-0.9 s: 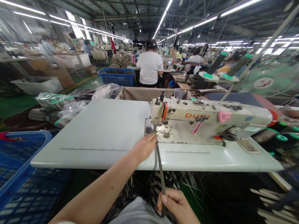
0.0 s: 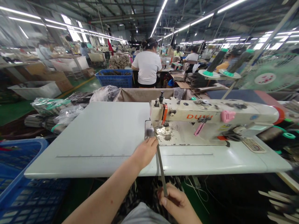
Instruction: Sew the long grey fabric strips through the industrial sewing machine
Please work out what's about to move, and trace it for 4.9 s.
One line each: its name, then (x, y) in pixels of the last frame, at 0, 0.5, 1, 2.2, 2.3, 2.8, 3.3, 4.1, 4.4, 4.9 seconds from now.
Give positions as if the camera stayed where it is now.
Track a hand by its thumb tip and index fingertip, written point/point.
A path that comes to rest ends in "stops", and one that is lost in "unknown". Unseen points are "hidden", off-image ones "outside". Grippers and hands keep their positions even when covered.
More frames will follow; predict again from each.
right hand: (160, 198)/(160, 205) (160, 189)/(158, 200) (162, 191)/(159, 204) (160, 190)/(161, 197) (159, 185)/(160, 189) (159, 185)/(157, 191) (160, 188)/(160, 196) (160, 188)/(167, 194) (161, 185)/(160, 186) (164, 190)/(162, 209)

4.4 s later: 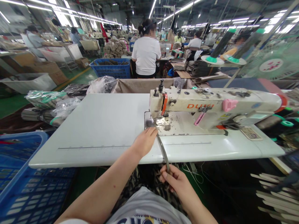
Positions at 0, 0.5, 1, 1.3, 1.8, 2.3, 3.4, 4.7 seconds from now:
right hand: (161, 171)/(160, 172) (164, 176)/(162, 191) (161, 178)/(160, 192) (161, 177)/(162, 185) (161, 172)/(158, 180) (162, 174)/(159, 184) (161, 175)/(162, 183) (161, 173)/(159, 184)

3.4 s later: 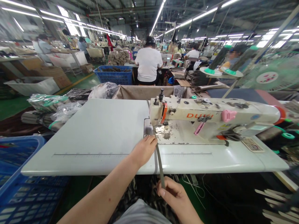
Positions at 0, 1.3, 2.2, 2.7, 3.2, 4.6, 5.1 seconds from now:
long grey fabric strip: (159, 162) (159, 163) (159, 160) (159, 161) (159, 162) (158, 152) (158, 150)
right hand: (159, 188)/(160, 197) (159, 186)/(157, 198) (157, 181)/(157, 182) (159, 188)/(157, 194) (159, 190)/(157, 201) unknown

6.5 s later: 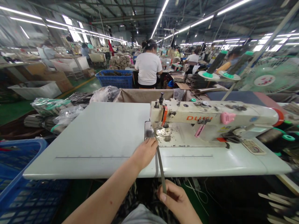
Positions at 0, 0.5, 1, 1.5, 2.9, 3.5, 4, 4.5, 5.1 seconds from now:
right hand: (159, 192)/(161, 201) (159, 186)/(157, 192) (161, 189)/(158, 204) (161, 190)/(158, 205) (161, 188)/(158, 199) (161, 187)/(159, 202) (162, 188)/(160, 200) (157, 177)/(158, 180) (161, 180)/(158, 187)

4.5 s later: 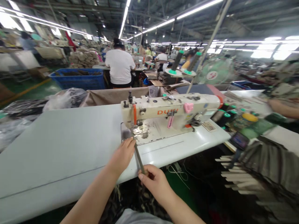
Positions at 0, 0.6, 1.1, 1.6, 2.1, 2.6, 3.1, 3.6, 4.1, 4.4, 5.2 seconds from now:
right hand: (137, 175)/(139, 177) (140, 177)/(139, 184) (141, 180)/(141, 192) (140, 183)/(140, 194) (138, 183)/(138, 187) (142, 185)/(137, 192) (141, 187)/(137, 193) (141, 183)/(140, 194) (140, 185)/(142, 194) (138, 183)/(139, 186) (139, 183)/(140, 193)

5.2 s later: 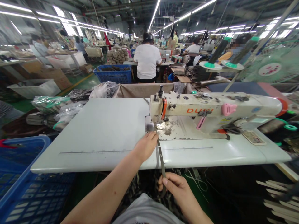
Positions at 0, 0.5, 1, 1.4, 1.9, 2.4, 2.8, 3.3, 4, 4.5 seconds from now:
right hand: (161, 177)/(160, 186) (162, 176)/(160, 188) (162, 178)/(161, 188) (161, 173)/(159, 174) (161, 175)/(159, 181) (162, 176)/(160, 184) (161, 175)/(161, 187) (161, 177)/(161, 184) (162, 177)/(160, 185) (162, 178)/(161, 188)

